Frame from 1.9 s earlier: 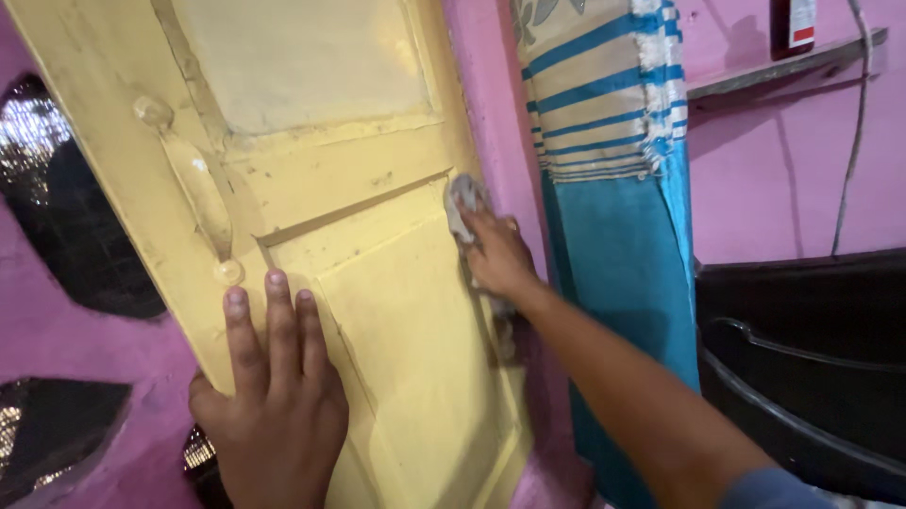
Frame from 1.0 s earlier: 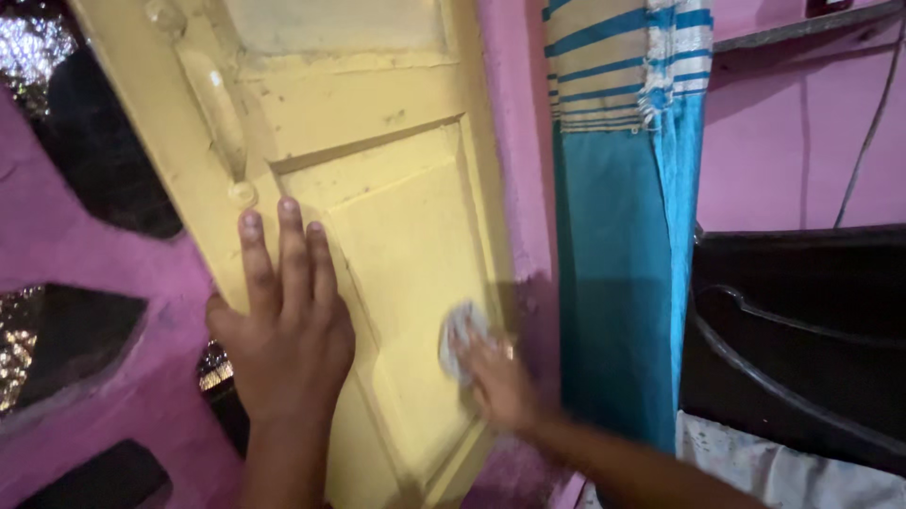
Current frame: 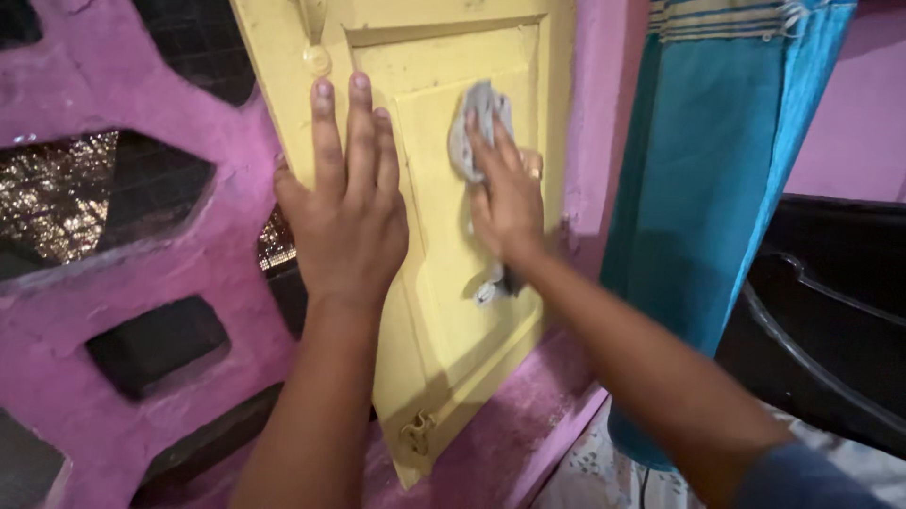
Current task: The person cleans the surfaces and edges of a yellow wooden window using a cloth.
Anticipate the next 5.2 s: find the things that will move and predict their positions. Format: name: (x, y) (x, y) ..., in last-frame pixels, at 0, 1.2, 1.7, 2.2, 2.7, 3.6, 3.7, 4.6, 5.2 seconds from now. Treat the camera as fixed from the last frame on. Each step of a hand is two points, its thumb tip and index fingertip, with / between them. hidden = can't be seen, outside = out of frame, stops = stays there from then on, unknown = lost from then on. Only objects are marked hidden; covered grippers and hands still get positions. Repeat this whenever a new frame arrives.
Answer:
grey cleaning cloth: (481, 134) (383, 272) (388, 390) (399, 432) (388, 398) (386, 366) (352, 281) (368, 197) (337, 197)
left hand: (375, 170)/(369, 111) (361, 354)/(388, 287) (331, 417)/(347, 367) (342, 445)/(364, 388) (350, 430)/(373, 367) (370, 400)/(385, 354) (330, 327)/(344, 268) (355, 233)/(348, 215) (312, 253)/(317, 222)
right hand: (479, 195)/(475, 129) outside/(425, 433) outside/(421, 457) (462, 506)/(448, 455) (466, 492)/(451, 448) (476, 484)/(462, 445) (477, 483)/(463, 444) (477, 478)/(465, 441) (480, 476)/(466, 441)

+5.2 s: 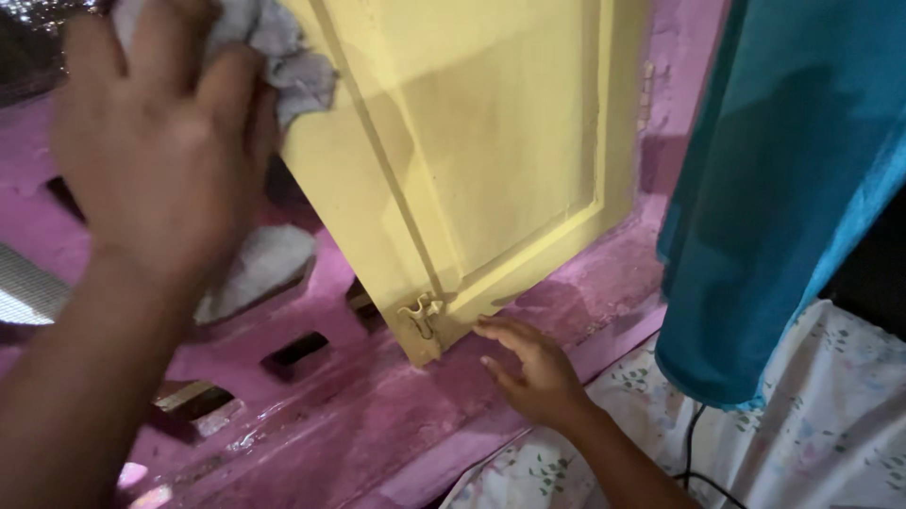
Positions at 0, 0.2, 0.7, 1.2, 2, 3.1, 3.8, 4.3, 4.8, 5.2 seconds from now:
grey cleaning cloth: (276, 64) (367, 259) (283, 99) (293, 132) (304, 118) (348, 62) (328, 223) (364, 297) (379, 357) (502, 344)
left hand: (259, 136)/(254, 99) (350, 289)/(365, 242) (287, 162)/(279, 127) (286, 203)/(292, 169) (295, 179)/(294, 133) (337, 121)/(330, 102) (314, 47)/(313, 37) (378, 182)/(377, 158) (441, 285)/(436, 282) (491, 344)/(482, 326)
right hand: (487, 363)/(478, 329) (486, 364)/(478, 329) (487, 365)/(478, 331) (485, 364)/(477, 331) (486, 364)/(478, 331) (494, 360)/(486, 328) (498, 356)/(493, 322) (500, 359)/(493, 326) (506, 361)/(501, 327) (502, 366)/(505, 322)

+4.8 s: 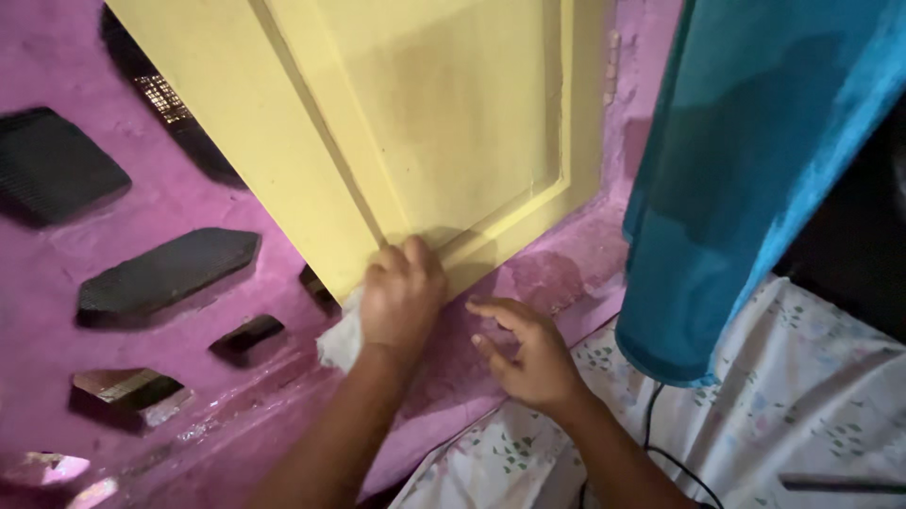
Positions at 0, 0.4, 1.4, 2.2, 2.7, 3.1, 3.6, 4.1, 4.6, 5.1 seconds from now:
grey cleaning cloth: (344, 335) (474, 320) (479, 276) (455, 277) (488, 273) (456, 278) (445, 290) (433, 309) (448, 307) (507, 293)
left hand: (410, 260)/(405, 257) (462, 321)/(453, 302) (401, 283)/(404, 243) (403, 279)/(409, 241) (400, 278)/(406, 238) (404, 277)/(410, 242) stops
right hand: (477, 339)/(472, 304) (473, 344)/(477, 298) (465, 308)/(494, 248) (459, 315)/(457, 260) (484, 292)/(494, 238) (457, 301)/(470, 254) (451, 304)/(460, 261) (432, 320)/(436, 276) (446, 313)/(459, 280) (505, 263)/(528, 243)

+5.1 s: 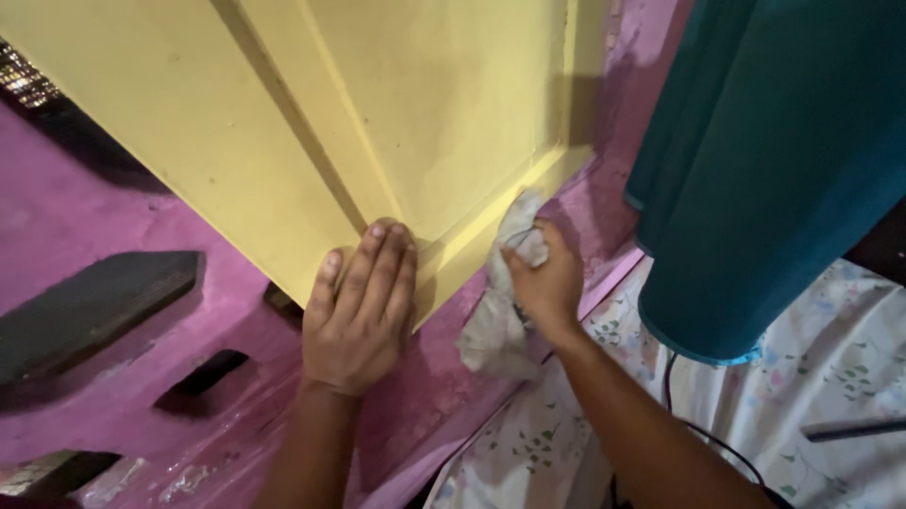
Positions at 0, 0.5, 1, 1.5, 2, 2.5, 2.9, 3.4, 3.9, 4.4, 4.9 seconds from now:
grey cleaning cloth: (507, 283) (495, 280) (464, 281) (460, 304) (502, 291) (508, 286) (511, 273) (511, 280) (517, 269) (511, 271) (511, 234)
left hand: (401, 283)/(403, 238) (402, 281)/(404, 238) (402, 287)/(405, 244) (405, 288)/(406, 246) (404, 290)/(404, 250) (406, 291)/(403, 256) (408, 290)/(405, 253) (406, 290)/(403, 254) (406, 289)/(403, 256) stops
right hand: (501, 249)/(524, 223) (479, 267)/(497, 231) (472, 287)/(479, 250) (470, 298)/(477, 264) (501, 253)/(521, 232) (505, 240)/(525, 223) (507, 237)/(530, 219) (505, 242)/(529, 222) (509, 237)/(534, 218) (507, 240)/(533, 218) (505, 231)/(519, 208)

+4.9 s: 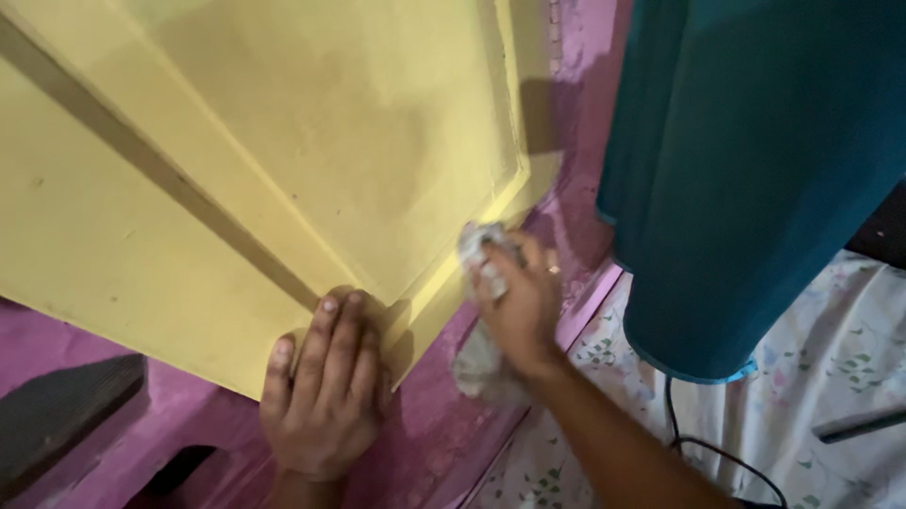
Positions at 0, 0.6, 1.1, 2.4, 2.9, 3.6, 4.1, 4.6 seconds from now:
grey cleaning cloth: (481, 269) (488, 266) (458, 278) (462, 292) (414, 352) (422, 372) (435, 379) (419, 401)
right hand: (475, 266)/(485, 241) (477, 242)/(478, 233) (455, 262)/(460, 254) (467, 264)/(472, 251) (421, 343)/(430, 324) (432, 310)/(443, 305) (454, 295)/(458, 294) (429, 324)/(434, 321)

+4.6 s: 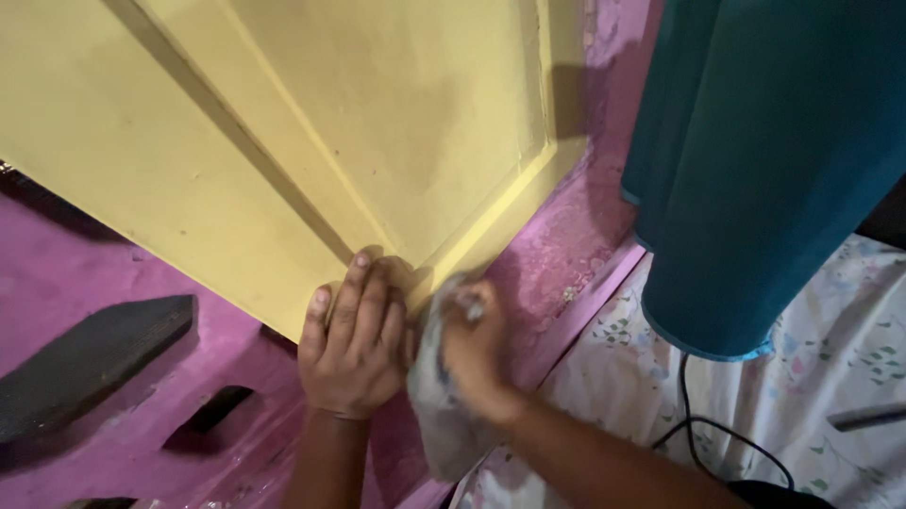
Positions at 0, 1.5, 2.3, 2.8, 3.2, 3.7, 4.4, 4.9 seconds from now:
grey cleaning cloth: (439, 368) (437, 360) outside outside outside outside hidden hidden
yellow wooden window shutter: (311, 127) (311, 127) (337, 86) (446, 66) (729, 39) outside outside outside
left hand: (399, 303)/(392, 290) (397, 303)/(388, 285) outside outside outside outside unknown
right hand: (452, 295)/(457, 293) (436, 310)/(437, 296) (350, 402)/(321, 354) (505, 470)/(458, 416) outside/(765, 469) outside outside outside

